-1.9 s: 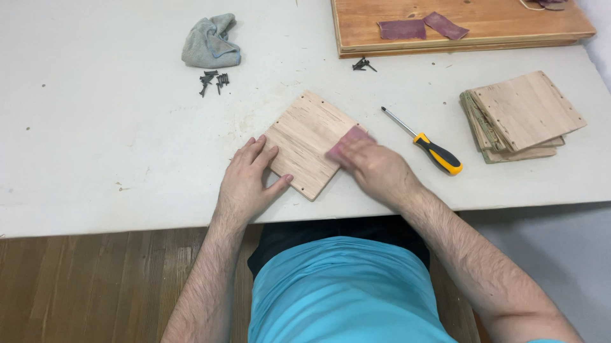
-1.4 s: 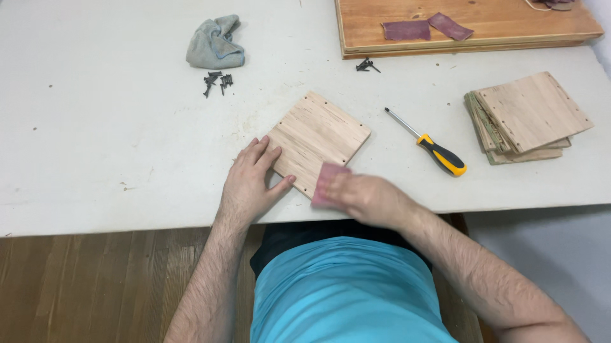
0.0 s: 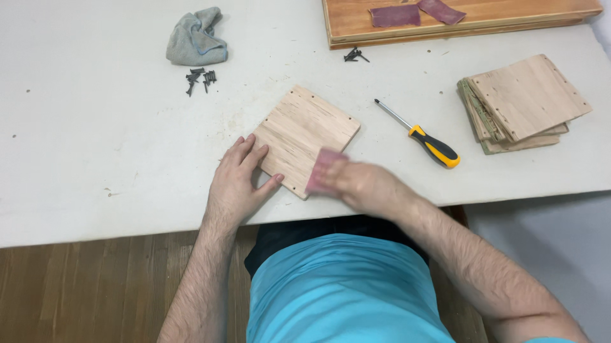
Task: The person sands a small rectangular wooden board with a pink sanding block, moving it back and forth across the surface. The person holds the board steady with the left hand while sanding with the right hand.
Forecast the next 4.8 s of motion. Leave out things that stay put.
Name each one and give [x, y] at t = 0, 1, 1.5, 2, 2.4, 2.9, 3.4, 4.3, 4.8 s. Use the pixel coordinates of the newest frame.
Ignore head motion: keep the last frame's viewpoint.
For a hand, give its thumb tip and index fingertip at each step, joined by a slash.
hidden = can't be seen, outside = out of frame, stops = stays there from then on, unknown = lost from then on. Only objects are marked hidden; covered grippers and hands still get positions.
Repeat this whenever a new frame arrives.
pink sandpaper piece: [327, 171] [349, 139] [342, 142] [303, 183] [336, 141] [317, 188] [330, 167] [327, 163] [345, 146]
left hand: [281, 176]/[265, 148] [283, 177]/[265, 149] [283, 176]/[266, 150] [279, 169]/[266, 147] [274, 166]/[266, 147] stops
right hand: [330, 183]/[318, 170] [335, 165]/[334, 156] [329, 167]/[324, 153] [304, 186]/[302, 180] [322, 164]/[318, 154] [322, 197]/[316, 185] [326, 189]/[315, 176] [325, 184]/[316, 169] [338, 178]/[328, 167]

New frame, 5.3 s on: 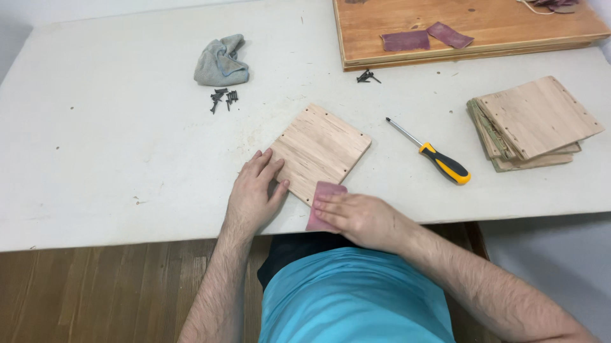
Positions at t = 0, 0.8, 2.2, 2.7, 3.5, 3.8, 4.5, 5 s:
pink sandpaper piece: [327, 207] [339, 154] [343, 172] [325, 199] [318, 160] [300, 176] [306, 191] [267, 165]
left hand: [287, 179]/[281, 160] [288, 180]/[281, 162] [288, 178]/[282, 161] [288, 178]/[282, 161] [274, 170]/[279, 160] [272, 171]/[274, 156] [315, 200]/[315, 192] [288, 178]/[287, 175]
right hand: [332, 213]/[323, 205] [328, 173]/[323, 158] [339, 192]/[330, 179] [331, 205]/[323, 193] [309, 185]/[303, 172] [297, 196]/[298, 167] [316, 133]/[324, 112] [318, 136]/[324, 113]

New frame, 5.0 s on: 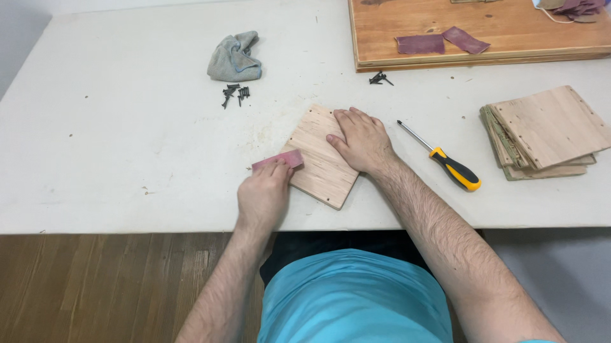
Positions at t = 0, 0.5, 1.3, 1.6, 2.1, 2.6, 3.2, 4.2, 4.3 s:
pink sandpaper piece: [278, 164] [331, 195] [315, 196] [286, 179] [345, 206] [306, 183] [332, 189] [279, 167] [341, 198]
left hand: [298, 178]/[297, 174] [327, 199]/[326, 195] [316, 204]/[318, 197] [299, 191]/[298, 186] [345, 215]/[346, 209] [313, 198]/[314, 193] [327, 194]/[326, 191] [307, 185]/[306, 181] [332, 202]/[334, 198]

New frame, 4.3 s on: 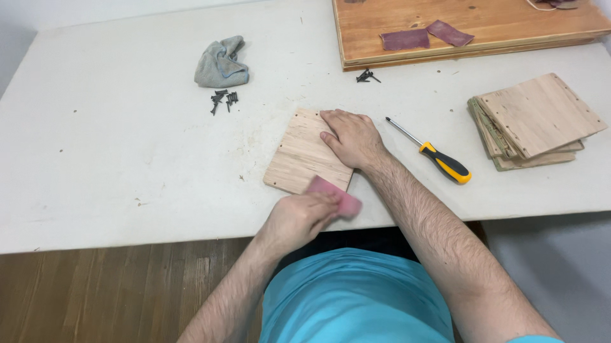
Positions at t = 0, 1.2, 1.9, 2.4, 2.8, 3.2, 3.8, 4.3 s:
small light wooden board with holes: [318, 159] [324, 152] stops
pink sandpaper piece: [333, 197] [328, 193] [294, 170] [295, 156] [275, 147] [303, 167] [296, 162] [318, 176]
left hand: [324, 201]/[326, 197] [336, 203]/[336, 196] [309, 182]/[307, 170] [305, 163]/[306, 156] [302, 163]/[302, 157] [312, 179]/[312, 171] [311, 176]/[311, 169] [329, 189]/[331, 184]
right hand: [322, 133]/[323, 113] [329, 144]/[331, 122] [328, 145]/[329, 123] [333, 140]/[330, 121] [338, 138]/[334, 121] [347, 128]/[348, 120] stops

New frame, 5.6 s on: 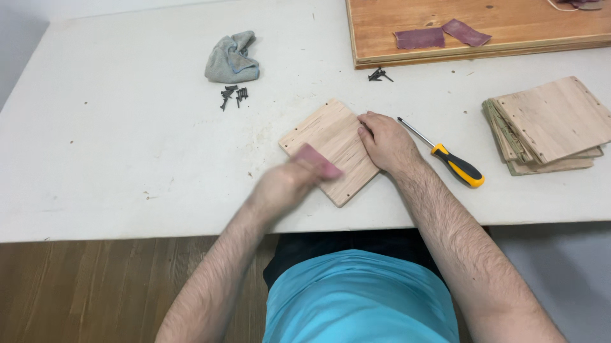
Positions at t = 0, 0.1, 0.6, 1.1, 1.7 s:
pink sandpaper piece: [316, 165] [293, 145] [342, 195] [306, 165] [332, 186]
left hand: [326, 182]/[329, 177] [324, 174]/[325, 168] [339, 204]/[340, 196] [320, 181]/[321, 175] [334, 197]/[336, 185]

